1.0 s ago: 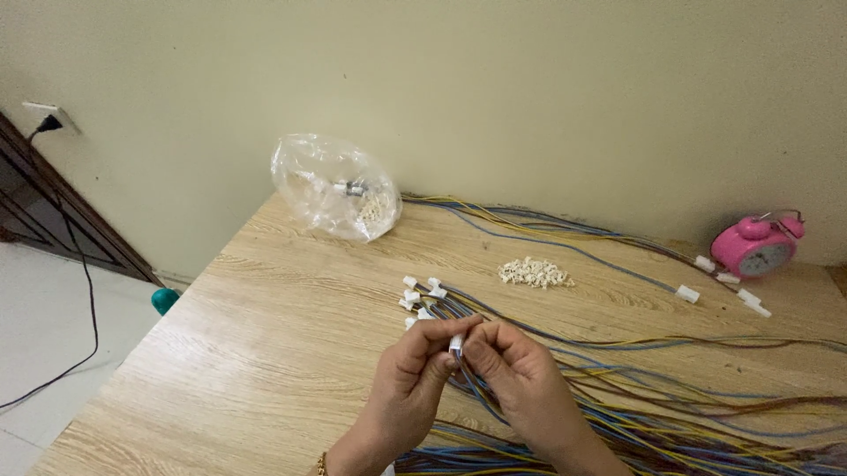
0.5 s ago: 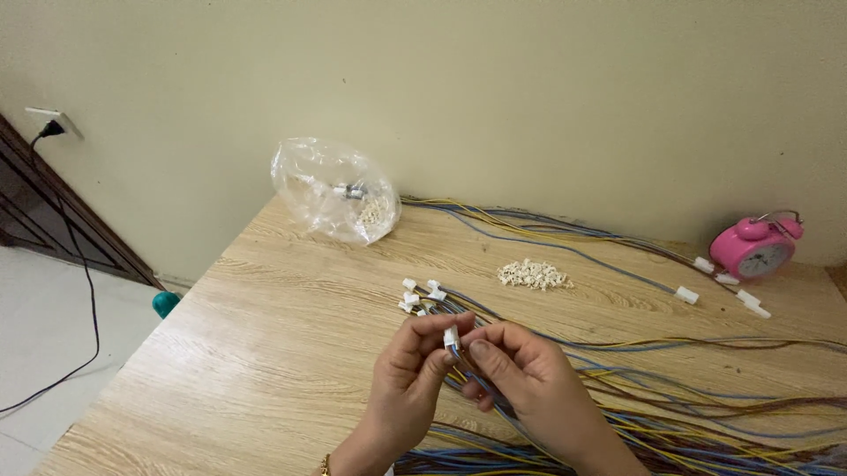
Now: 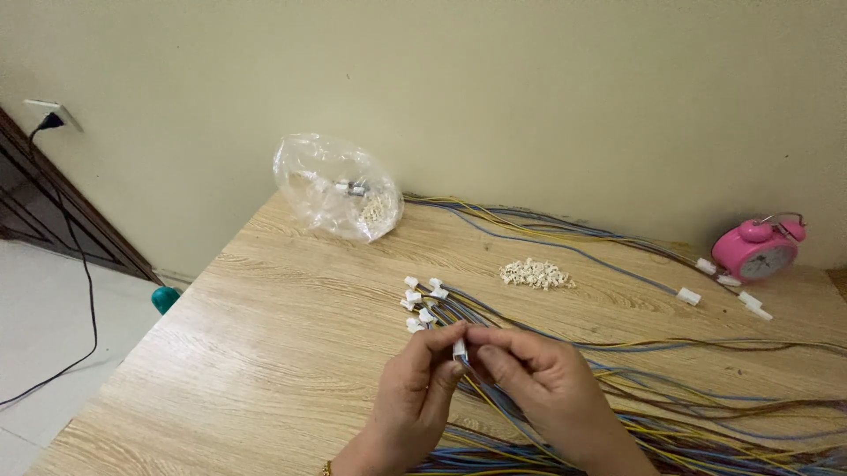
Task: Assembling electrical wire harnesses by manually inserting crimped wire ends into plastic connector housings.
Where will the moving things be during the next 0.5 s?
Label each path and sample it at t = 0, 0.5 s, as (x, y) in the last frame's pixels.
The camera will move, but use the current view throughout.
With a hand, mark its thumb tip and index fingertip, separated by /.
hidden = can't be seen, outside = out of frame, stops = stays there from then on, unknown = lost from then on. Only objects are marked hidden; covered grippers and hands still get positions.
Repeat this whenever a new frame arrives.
right hand: (493, 353)/(470, 337) (477, 369)/(473, 351)

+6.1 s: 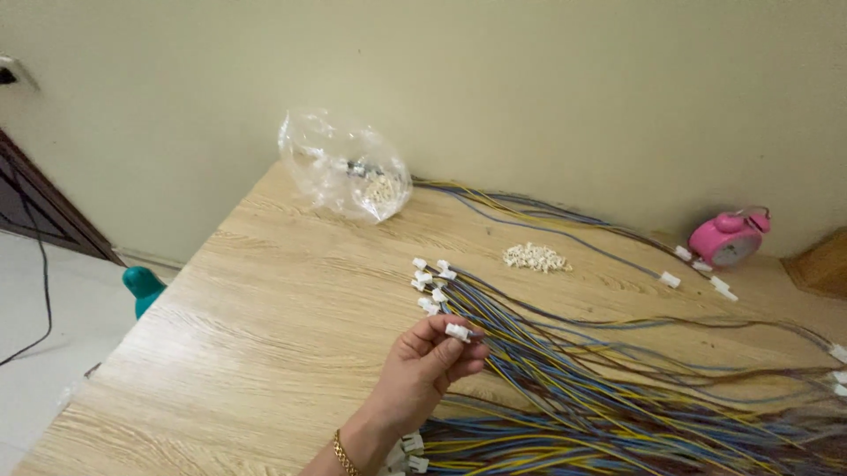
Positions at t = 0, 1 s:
white connector housing with wires: (459, 332) (432, 327)
left hand: (457, 338)/(466, 326) (438, 335)/(442, 318)
right hand: outside/(683, 455) (499, 346)/(500, 337)

